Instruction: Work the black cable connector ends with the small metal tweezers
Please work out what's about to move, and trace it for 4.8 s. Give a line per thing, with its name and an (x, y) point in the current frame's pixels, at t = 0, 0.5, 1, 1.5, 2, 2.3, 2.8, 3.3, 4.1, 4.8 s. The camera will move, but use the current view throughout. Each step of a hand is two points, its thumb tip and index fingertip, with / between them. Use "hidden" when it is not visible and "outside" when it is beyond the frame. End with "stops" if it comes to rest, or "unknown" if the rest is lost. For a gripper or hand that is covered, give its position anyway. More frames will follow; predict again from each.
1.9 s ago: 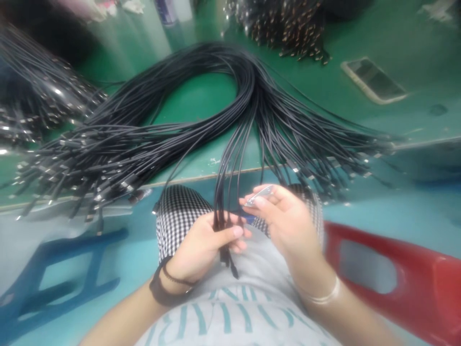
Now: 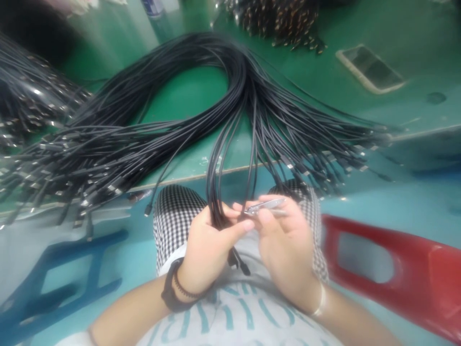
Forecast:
small metal clipper-style tweezers: (264, 206) (267, 204) (298, 193) (251, 207) (252, 209) (257, 205) (256, 211) (257, 211) (246, 219) (233, 230)
small bunch of black cables: (220, 211) (221, 213) (220, 218) (217, 217) (219, 216) (219, 216) (217, 216) (218, 216) (217, 224) (211, 229)
left hand: (254, 221)/(236, 216) (257, 228)/(243, 220) (237, 229)/(238, 227) (240, 227)/(237, 223) (241, 228)/(238, 230) (240, 226)/(243, 231) (251, 230)/(233, 231) (249, 227)/(234, 232) (234, 238)/(231, 234) (242, 240)/(231, 239)
right hand: (260, 207)/(262, 200) (261, 205)/(264, 198) (280, 198)/(284, 190) (247, 207)/(251, 200) (245, 209)/(249, 203) (251, 201)/(254, 199) (248, 214)/(254, 205) (249, 211)/(255, 205) unknown

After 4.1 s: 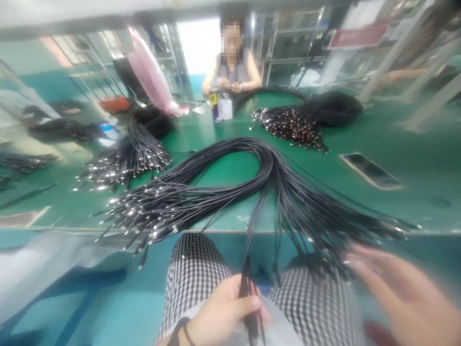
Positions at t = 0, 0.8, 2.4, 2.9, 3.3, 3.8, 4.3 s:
small metal clipper-style tweezers: (277, 277) (268, 283) hidden (297, 262) (293, 260) (288, 259) (288, 258)
small bunch of black cables: (247, 279) (245, 280) hidden (243, 258) (246, 259) (244, 260) (244, 263)

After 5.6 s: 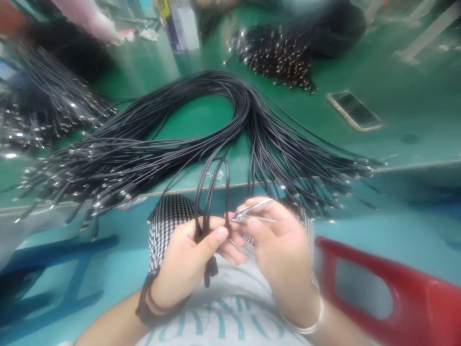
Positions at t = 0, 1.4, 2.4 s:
small metal clipper-style tweezers: (251, 210) (247, 212) (227, 232)
small bunch of black cables: (205, 223) (201, 224) (184, 218)
left hand: (229, 226)/(233, 236) (226, 225)/(232, 236) (202, 220)/(208, 240)
right hand: (244, 216)/(249, 205) (239, 214)/(245, 206) (217, 237)/(219, 226)

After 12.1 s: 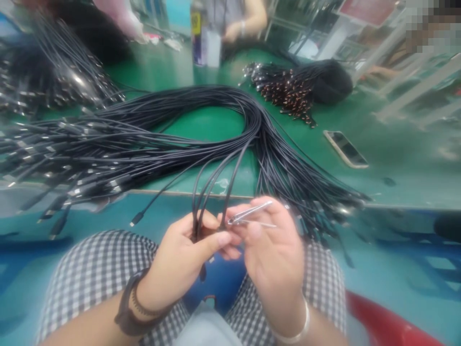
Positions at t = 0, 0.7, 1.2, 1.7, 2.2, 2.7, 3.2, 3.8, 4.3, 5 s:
small bunch of black cables: (202, 221) (200, 222) (204, 224) (181, 212) (190, 217) (208, 221) (204, 215) (205, 215) (203, 221) (203, 221)
left hand: (232, 232)/(214, 233) (230, 230)/(214, 233) (236, 236)/(219, 239) (226, 237)/(205, 212) (207, 217)/(208, 226) (231, 232)/(229, 236) (232, 223)/(227, 228) (231, 225)/(230, 227) (228, 230)/(221, 233) (223, 230)/(225, 232)
right hand: (249, 222)/(256, 205) (240, 226)/(250, 208) (249, 214)/(253, 202) unknown

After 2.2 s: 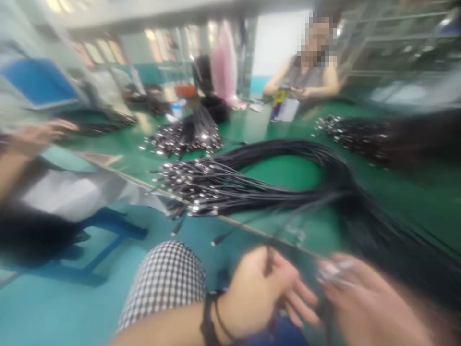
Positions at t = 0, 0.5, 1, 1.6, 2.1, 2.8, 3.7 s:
small metal clipper-style tweezers: (336, 271) (342, 276) (350, 277) (342, 272) (347, 278) (346, 280) (358, 335)
small bunch of black cables: (272, 258) (293, 270) (291, 262) (289, 262) (287, 268) (284, 267) (290, 280)
left hand: (297, 267)/(287, 275) (324, 296)/(317, 299) (325, 285)/(317, 289) (323, 287)/(317, 289) (317, 291)/(306, 291) (308, 288)/(310, 292) (320, 318)/(308, 320)
right hand: (343, 278)/(339, 263) (356, 279)/(351, 268) (349, 295)/(366, 270) (336, 275)/(349, 266) (342, 286)/(358, 270) (338, 293)/(356, 272) outside/(346, 313)

